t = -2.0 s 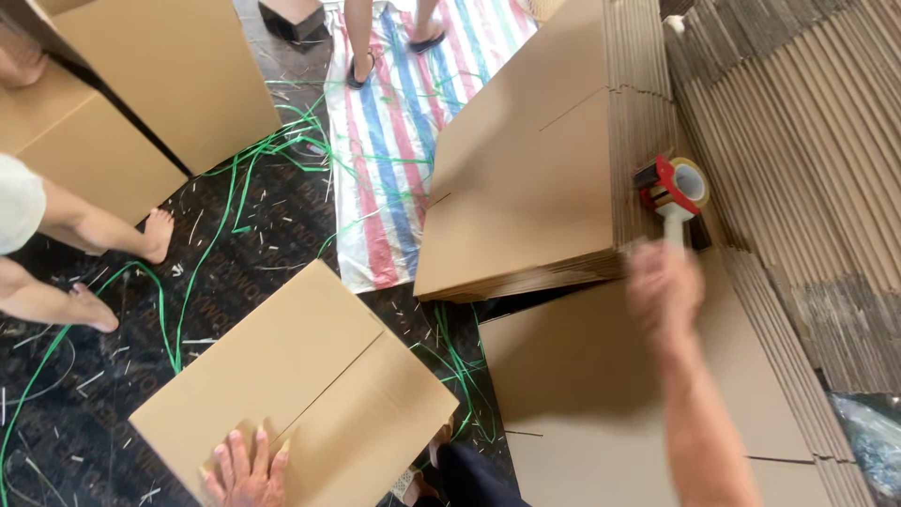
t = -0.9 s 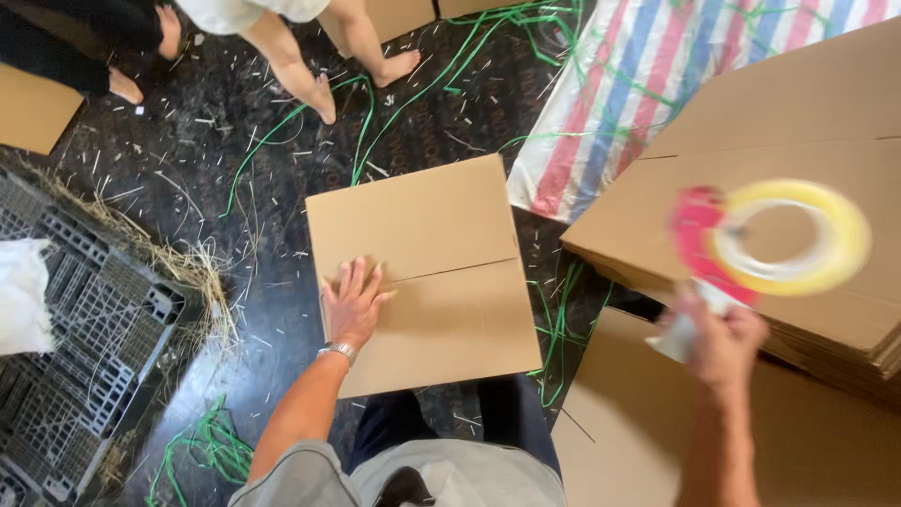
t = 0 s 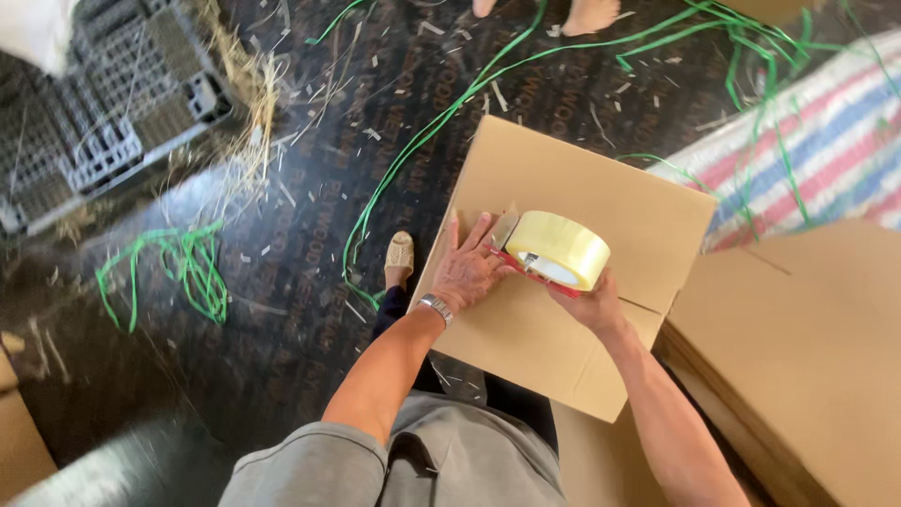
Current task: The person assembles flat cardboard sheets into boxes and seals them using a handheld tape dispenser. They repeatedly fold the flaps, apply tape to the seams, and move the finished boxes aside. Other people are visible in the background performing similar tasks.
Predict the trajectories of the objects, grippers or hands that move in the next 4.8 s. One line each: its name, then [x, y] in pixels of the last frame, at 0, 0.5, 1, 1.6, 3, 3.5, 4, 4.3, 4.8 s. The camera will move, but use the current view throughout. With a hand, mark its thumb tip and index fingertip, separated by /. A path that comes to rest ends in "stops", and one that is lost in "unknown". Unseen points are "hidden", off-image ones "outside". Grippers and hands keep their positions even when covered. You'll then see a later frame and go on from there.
red tape dispenser with clear tape roll: [552, 253] [532, 234] [527, 249] [539, 280] [628, 282] [657, 304] [641, 311] [641, 306] [652, 306]
brown cardboard box: [570, 268] [550, 267] [529, 278] [529, 278] [554, 248] [584, 251] [587, 230] stops
left hand: [508, 270]/[508, 249] [496, 281]/[493, 251] [448, 238]/[455, 248] [425, 235]/[431, 243] [454, 263]/[444, 227] [473, 229]/[454, 197] [503, 192]/[471, 146] stops
right hand: [548, 282]/[554, 258] [517, 272]/[517, 248] [508, 273]/[501, 254] [531, 301]/[529, 287] [646, 312]/[649, 295] [669, 326]/[674, 306] [671, 335]/[672, 319] [679, 329]/[678, 304] [669, 323]/[669, 300]

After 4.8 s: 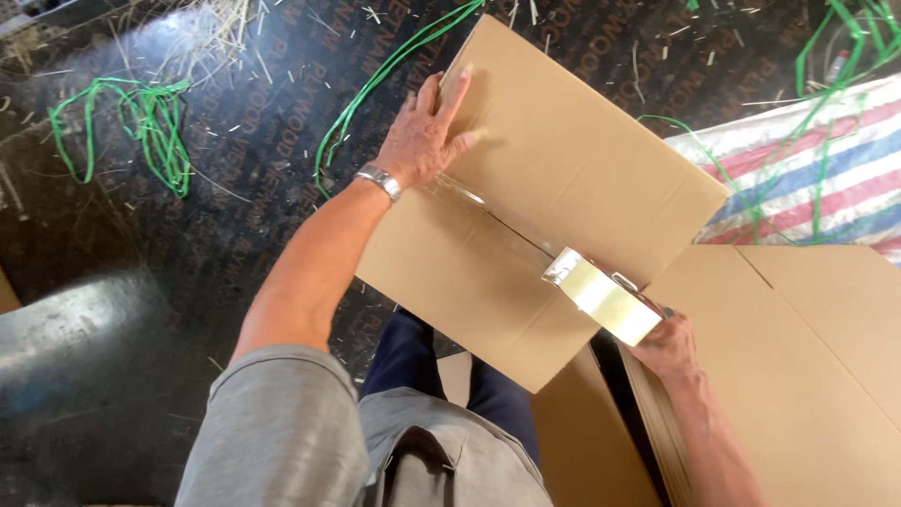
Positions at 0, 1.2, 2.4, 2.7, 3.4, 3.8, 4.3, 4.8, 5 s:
red tape dispenser with clear tape roll: [605, 299] [702, 367] [629, 351] [640, 379] [646, 404] [617, 419] [654, 430] [565, 355] [564, 361]
brown cardboard box: [535, 204] [528, 205] [508, 202] [469, 198] [497, 188] [513, 166] [492, 125] stops
left hand: [475, 136]/[457, 64] [522, 219]/[481, 147] [595, 326]/[627, 278] [565, 335]/[581, 292] [564, 313]/[591, 241] [480, 151]/[453, 76] [574, 256]/[550, 300] [591, 298]/[579, 303] [609, 231]/[586, 235]
right hand: [615, 321]/[624, 298] [720, 385]/[728, 365] [603, 377]/[602, 382] [609, 396]/[600, 408] [599, 402]/[590, 397] [560, 408]/[558, 406] [583, 413]/[576, 407] [533, 382]/[542, 381] [538, 366]/[548, 357]

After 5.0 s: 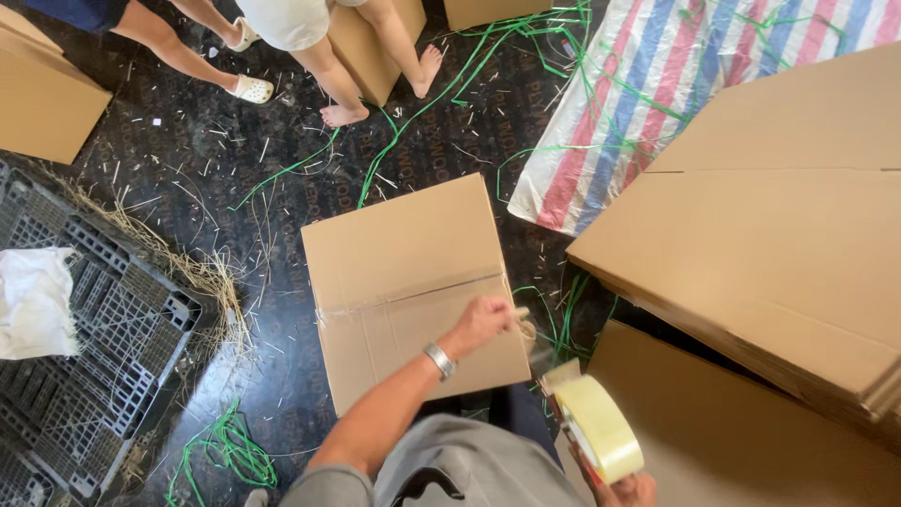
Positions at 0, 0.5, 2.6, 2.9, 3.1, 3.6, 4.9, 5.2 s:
red tape dispenser with clear tape roll: [595, 430] [515, 234] [555, 484] [543, 447] [546, 431] [589, 455] [459, 299] [459, 299]
brown cardboard box: [415, 293] [415, 293] hidden hidden [445, 268] [460, 277] [435, 270] [448, 268]
left hand: [522, 312]/[513, 326] [494, 134]/[492, 143] unknown
right hand: [577, 452]/[582, 435] [506, 273]/[512, 271] [553, 483]/[547, 472] [533, 463]/[536, 458] [525, 448]/[531, 440] [549, 466]/[542, 480] [510, 336]/[554, 318] [511, 248]/[550, 226]

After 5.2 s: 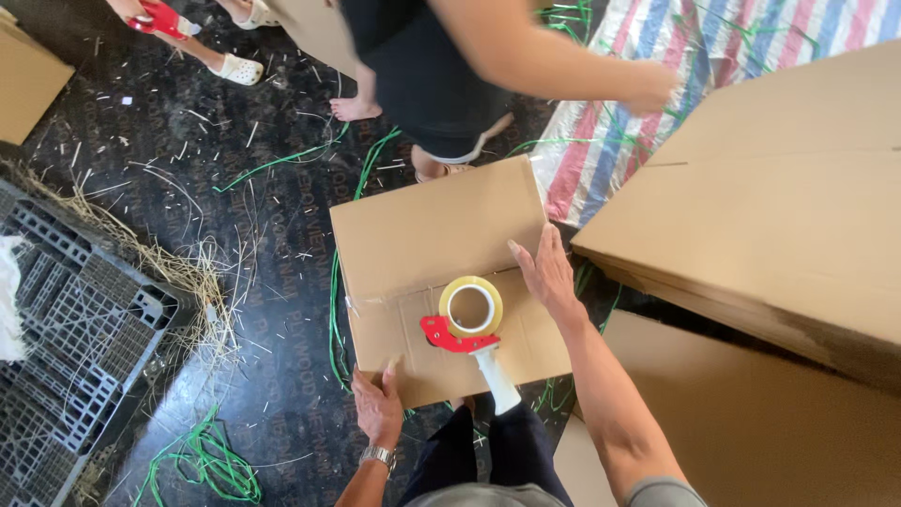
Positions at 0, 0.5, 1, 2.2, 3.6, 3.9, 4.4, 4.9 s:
red tape dispenser with clear tape roll: [467, 321] [467, 321] [467, 321] [467, 321] [458, 329] [445, 358] [345, 396] [381, 402]
brown cardboard box: [453, 279] [468, 271] [469, 272] [453, 251] [408, 250] stops
left hand: [392, 368]/[356, 365] [405, 360]/[369, 359] [406, 356]/[371, 358] [396, 346]/[389, 356] [361, 329]/[394, 332] [370, 351]/[384, 342] [334, 371]/[340, 364] [323, 357]/[330, 329]
right hand: [518, 253]/[553, 229] [507, 136]/[518, 127] [541, 141]/[527, 164] [590, 289]/[573, 309] [470, 383]/[462, 359] [443, 405]/[441, 366] [347, 438]/[359, 424] [390, 435]/[402, 427]

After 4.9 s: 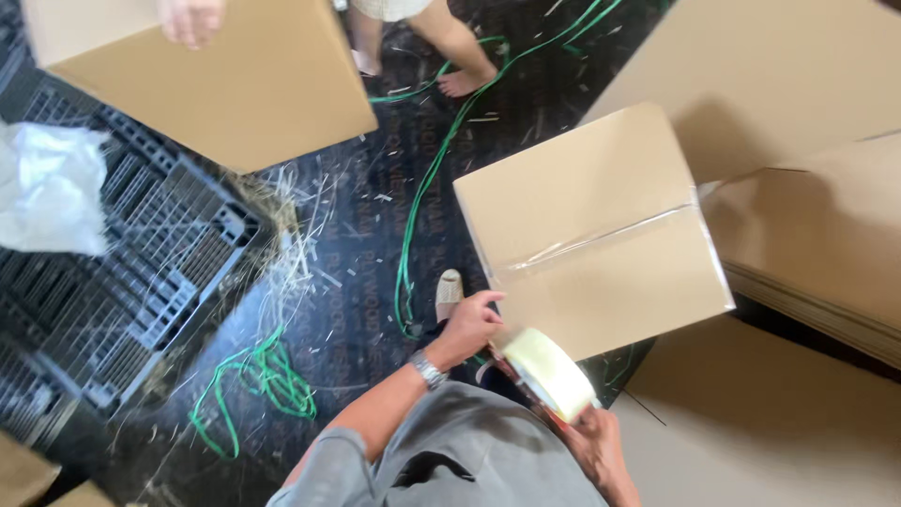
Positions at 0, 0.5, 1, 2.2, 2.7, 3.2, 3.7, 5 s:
red tape dispenser with clear tape roll: [543, 376] [509, 287] [512, 263] [575, 408] [559, 413] [551, 386] [636, 398] [639, 254]
brown cardboard box: [594, 237] [594, 237] [594, 237] [608, 190] [611, 197] [614, 205] [584, 173] [593, 197]
left hand: [505, 325]/[505, 295] [451, 170]/[454, 133] [471, 176]/[468, 140] [458, 111]/[447, 117] unknown
right hand: [558, 412]/[560, 404] [518, 326]/[528, 308] [506, 297]/[514, 288] [566, 440]/[573, 433] [549, 434]/[556, 420] [536, 405]/[545, 392] [605, 425]/[602, 417] [592, 294]/[594, 296]

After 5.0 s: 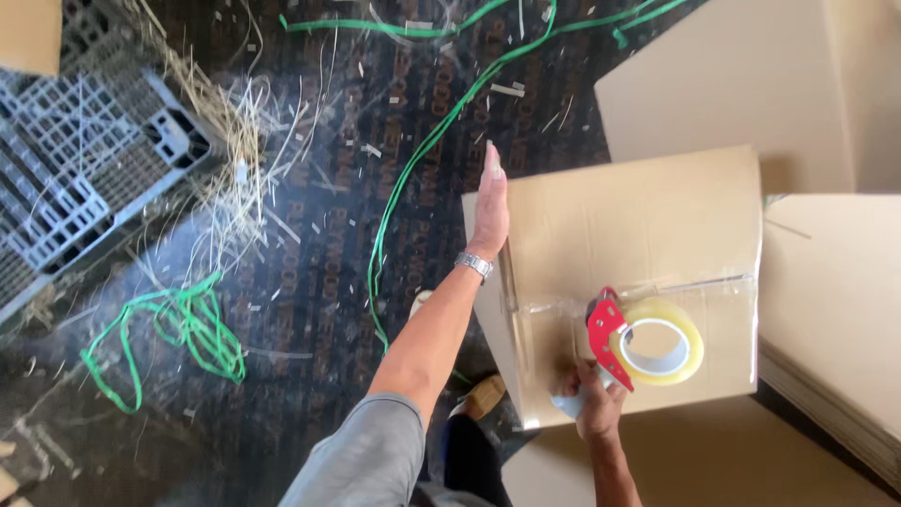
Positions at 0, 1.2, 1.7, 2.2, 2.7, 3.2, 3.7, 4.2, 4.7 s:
red tape dispenser with clear tape roll: [641, 345] [602, 305] [741, 389] [804, 450] [832, 365] [846, 245] [826, 241] [820, 130] [825, 117]
brown cardboard box: [626, 289] [621, 267] [516, 215] [479, 187] [426, 148] stops
brown cardboard box: hidden outside outside outside outside [868, 162] [824, 163] [789, 172] [775, 211]
left hand: [502, 182]/[494, 156] [495, 354]/[503, 356] [392, 251]/[384, 246] unknown
right hand: [583, 368]/[583, 370] [554, 336]/[559, 334] [684, 420]/[682, 411] [745, 420]/[739, 421] [761, 362]/[756, 351] [790, 271]/[782, 267] [774, 262]/[763, 265] [769, 161]/[758, 176] [771, 138]/[761, 142]

